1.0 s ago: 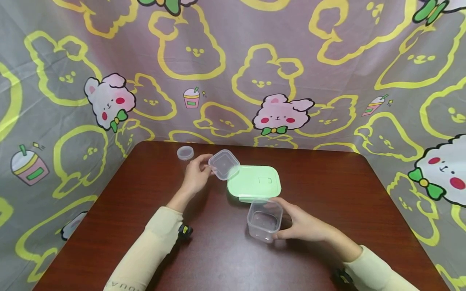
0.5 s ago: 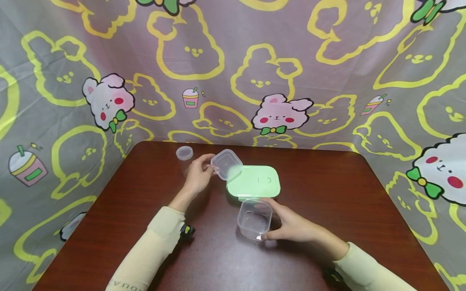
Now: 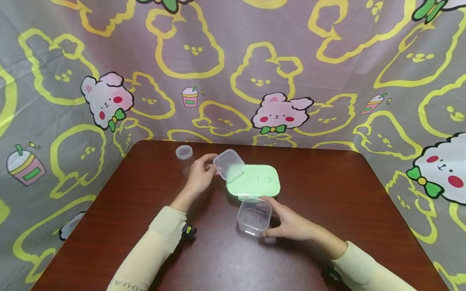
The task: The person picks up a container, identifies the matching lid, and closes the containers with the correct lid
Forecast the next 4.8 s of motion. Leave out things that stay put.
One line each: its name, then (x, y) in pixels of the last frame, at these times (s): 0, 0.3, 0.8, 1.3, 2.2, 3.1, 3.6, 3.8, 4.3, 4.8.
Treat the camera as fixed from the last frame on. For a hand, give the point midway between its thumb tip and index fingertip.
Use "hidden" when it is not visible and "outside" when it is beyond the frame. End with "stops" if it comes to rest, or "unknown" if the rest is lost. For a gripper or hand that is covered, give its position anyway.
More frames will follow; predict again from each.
clear square plastic lid: (229, 165) (231, 165) (234, 164) (238, 165) (243, 167) (247, 168) (250, 169) stops
left hand: (216, 161) (219, 160) (222, 160) (225, 161) (230, 162) (234, 162) (237, 163) stops
right hand: (258, 216) (260, 216) (266, 214) (271, 208) (271, 191) (263, 171) (261, 171) stops

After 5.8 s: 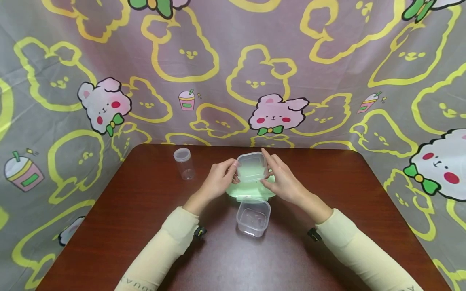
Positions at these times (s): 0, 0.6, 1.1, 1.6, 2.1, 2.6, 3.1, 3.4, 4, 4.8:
clear square plastic lid: (252, 166) (251, 167) (250, 168) (251, 168) (252, 167) (252, 168) (252, 168) (252, 169) (252, 174) (256, 184)
left hand: (239, 168) (240, 164) (240, 167) (239, 167) (241, 166) (243, 168) (242, 167) (243, 168) (243, 174) (246, 185)
right hand: (261, 166) (260, 165) (258, 163) (258, 165) (263, 163) (263, 165) (262, 164) (262, 165) (263, 173) (265, 185)

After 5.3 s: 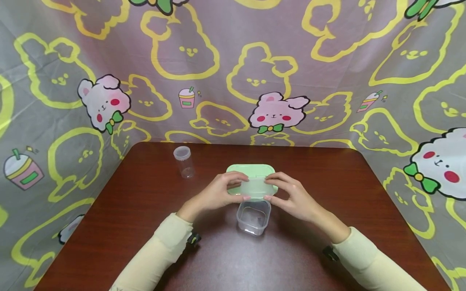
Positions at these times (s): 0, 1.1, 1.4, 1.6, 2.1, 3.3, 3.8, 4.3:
clear square plastic lid: (257, 189) (257, 204) (255, 208) stops
left hand: (249, 191) (249, 206) (248, 209) stops
right hand: (264, 192) (262, 209) (259, 213) stops

